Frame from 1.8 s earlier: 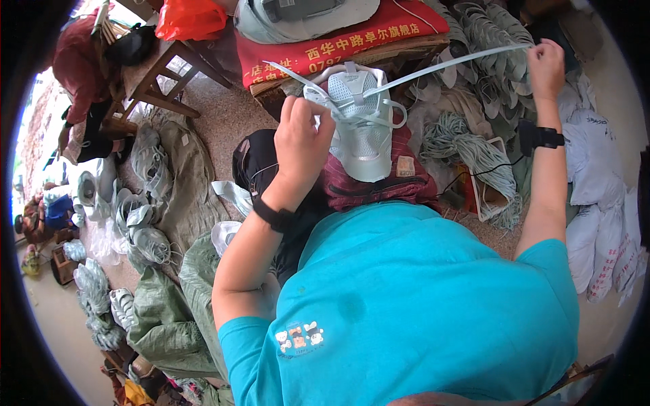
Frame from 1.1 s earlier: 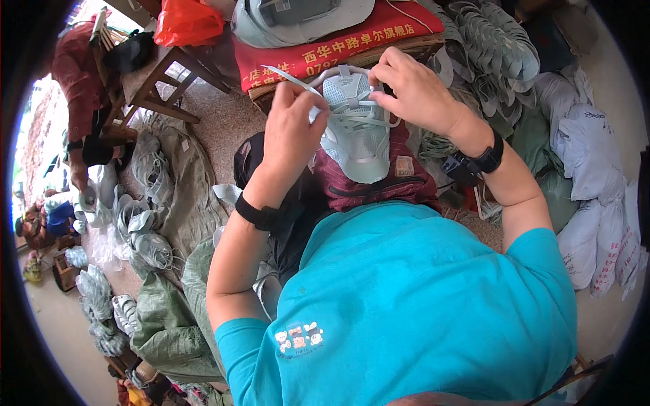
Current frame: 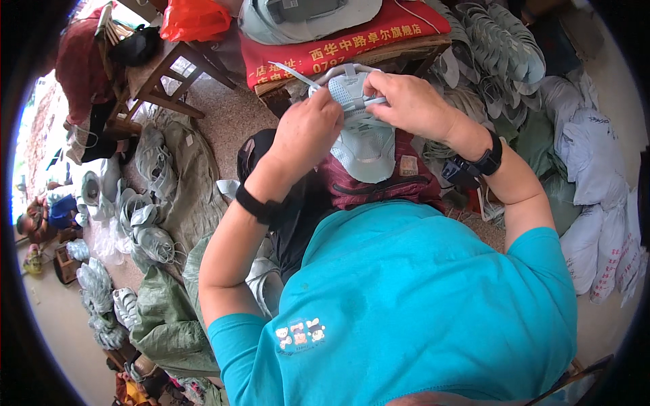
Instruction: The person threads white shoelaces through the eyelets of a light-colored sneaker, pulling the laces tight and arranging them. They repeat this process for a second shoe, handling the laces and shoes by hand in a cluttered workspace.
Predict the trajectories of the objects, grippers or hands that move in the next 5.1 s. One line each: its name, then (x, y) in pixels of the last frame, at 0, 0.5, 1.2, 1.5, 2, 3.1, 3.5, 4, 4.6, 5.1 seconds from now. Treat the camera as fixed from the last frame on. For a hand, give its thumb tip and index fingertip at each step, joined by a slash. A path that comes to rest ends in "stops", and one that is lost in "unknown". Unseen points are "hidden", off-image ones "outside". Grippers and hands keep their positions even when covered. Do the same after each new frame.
pale flat shoelace: (359, 112) (365, 107) (354, 116) (354, 111) (345, 113) (352, 117) (354, 111) (357, 107) (356, 112) (358, 114)
left hand: (337, 124)/(336, 119) (332, 123)/(330, 112) (242, 96)/(239, 92) (232, 114)/(229, 110) (227, 119)/(221, 108) (328, 122)/(320, 117) (290, 97)/(296, 109) (173, 139)/(177, 127) (175, 138)/(184, 129) (319, 112)/(321, 115)
right hand: (372, 106)/(374, 91) (405, 65)/(402, 59) (385, 121)/(392, 113) (376, 97)/(388, 94) (367, 100)/(369, 92) (376, 109)/(371, 105) (385, 92)/(385, 92) (455, 44)/(447, 54) (499, 62)/(491, 49) (383, 94)/(385, 90)

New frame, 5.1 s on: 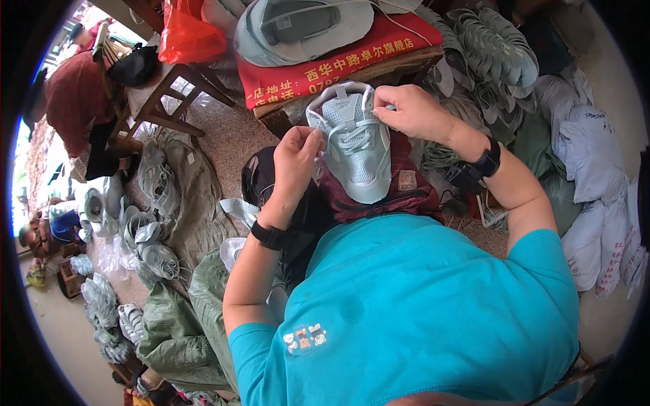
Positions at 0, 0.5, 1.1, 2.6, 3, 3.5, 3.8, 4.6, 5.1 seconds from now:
pale flat shoelace: (354, 132) (353, 136) (354, 133) (349, 132) (349, 137) (341, 129) (352, 126) (344, 133) (346, 135)
left hand: (317, 131)/(319, 135) (320, 138)/(317, 141) (324, 130)/(320, 135) (318, 129)/(315, 124) (321, 130)/(314, 125) (316, 60)/(319, 61) (334, 93)/(341, 91) (311, 85)/(317, 87) (311, 89)/(318, 91)
right hand: (378, 111)/(380, 107) (378, 121)/(373, 112) (380, 116)/(370, 102) (348, 99)/(359, 105) (358, 117)/(362, 117) (346, 97)/(341, 102) (337, 72)/(332, 73) (344, 102)/(342, 84) (370, 125)/(371, 119)

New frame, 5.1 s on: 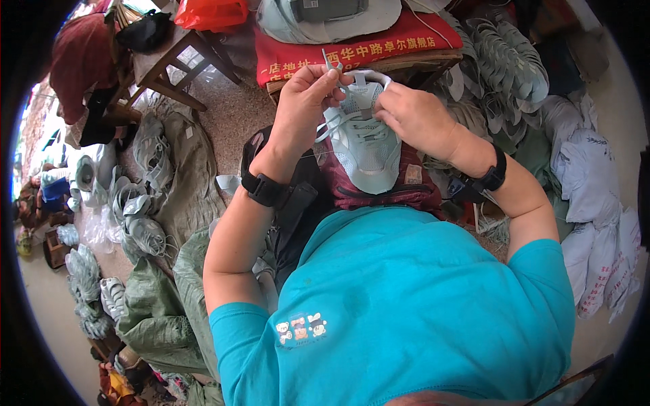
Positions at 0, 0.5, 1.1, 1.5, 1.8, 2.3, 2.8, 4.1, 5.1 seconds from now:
pale flat shoelace: (359, 122) (357, 116) (358, 118) (358, 107) (363, 112) (364, 117) (363, 118) (377, 120) (368, 129)
left hand: (330, 71)/(336, 74) (264, 82)/(272, 80) (294, 64)/(300, 62) (262, 73)/(270, 65) (258, 87)/(267, 87) (293, 101)/(294, 97) (318, 114)/(318, 113) (350, 99)/(343, 99) (258, 82)/(272, 80)
right hand: (383, 116)/(385, 110) (400, 106)/(400, 111) (373, 92)/(369, 92) (371, 67)/(360, 80) (415, 42)/(398, 54) (404, 84)/(396, 92) (406, 98)/(404, 98) (385, 98)/(401, 97) (363, 72)/(365, 73)

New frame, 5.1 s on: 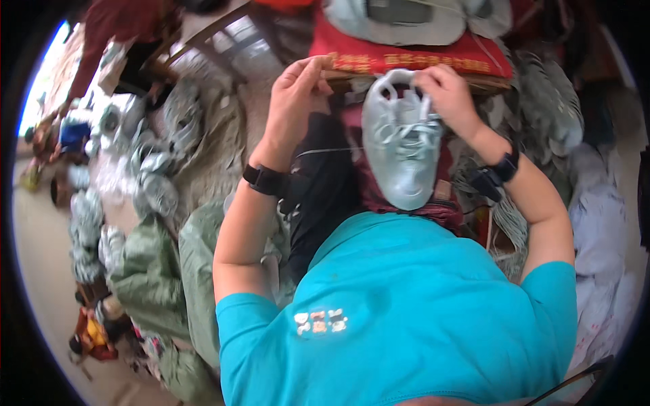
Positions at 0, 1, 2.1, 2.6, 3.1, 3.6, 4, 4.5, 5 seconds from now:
light blue sneaker upper: (402, 142) (406, 143) (415, 197) stops
light blue sneaker upper: hidden hidden (412, 125) (415, 121) (386, 122) (381, 126) (424, 128) stops
pale flat shoelace: hidden hidden hidden hidden hidden (489, 189) (474, 163) (470, 161) (441, 161)
left hand: (315, 66)/(328, 67) (253, 187)/(255, 173) (401, 90)/(381, 68) (396, 84)/(384, 79) (377, 93)/(365, 86) (368, 95)/(359, 90) (444, 158)/(457, 119) (410, 185)/(410, 195) (442, 172)/(430, 184)
right hand: (417, 80)/(418, 81) (425, 94)/(428, 93) (457, 103)/(440, 103) (433, 93)/(433, 76) (442, 154)/(442, 151) (487, 186)/(488, 185) (473, 166)/(472, 168) (520, 150)/(522, 148) (455, 165)/(436, 145)

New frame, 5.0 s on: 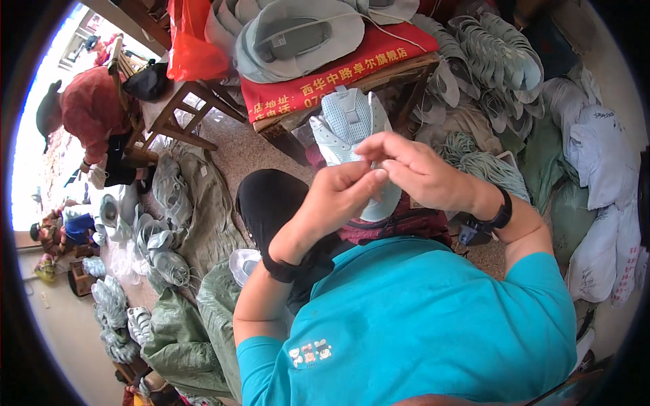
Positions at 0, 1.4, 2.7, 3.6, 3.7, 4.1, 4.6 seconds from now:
light blue sneaker upper: (352, 130) (358, 144) (357, 140) (354, 146) stops
pale flat shoelace: (376, 165) (370, 146) (368, 148) (324, 149) (326, 159) (345, 151) (355, 146)
left hand: (379, 176)/(377, 191) (366, 170)/(357, 148) (367, 170)/(351, 149) (180, 203)/(175, 199) (156, 257)/(155, 255) (174, 253)/(176, 248) (293, 158)/(301, 150)
right hand: (390, 164)/(364, 152) (376, 145)/(382, 139) (368, 152)/(368, 141) (394, 154)/(391, 145) (404, 157)/(402, 150) (446, 132)/(439, 131) (510, 157)/(510, 160)

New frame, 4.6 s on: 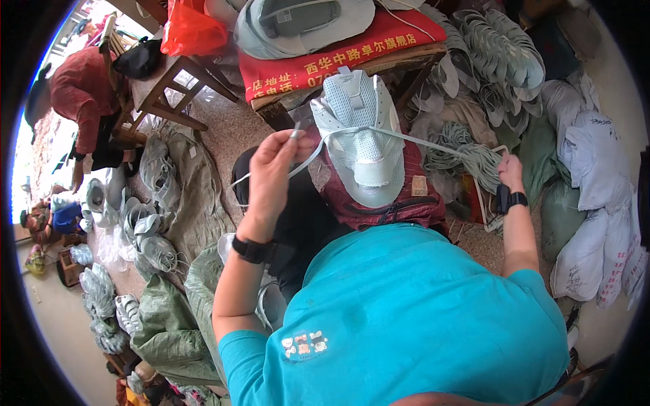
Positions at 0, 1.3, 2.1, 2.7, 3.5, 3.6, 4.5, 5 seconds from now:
light blue sneaker upper: (360, 129) (362, 129) (359, 131) (365, 132) (361, 133) (361, 133) (364, 133) (374, 131)
pale flat shoelace: (355, 129) (367, 125) (363, 128) (364, 131) (368, 125) (368, 125) (365, 124) (381, 125)
left hand: (294, 137)/(302, 130) (354, 135)/(343, 138) (344, 129)/(339, 130) (337, 118)/(333, 119) (348, 121)/(341, 126) (347, 119)/(341, 124) (343, 97)/(345, 99) (359, 113)/(361, 109)
right hand: (510, 155)/(510, 157) (389, 121)/(389, 115) (383, 127)/(373, 107) (371, 127)/(369, 105) (395, 117)/(379, 105) (395, 118)/(380, 105) (395, 124)/(379, 104) (397, 124)/(386, 105)

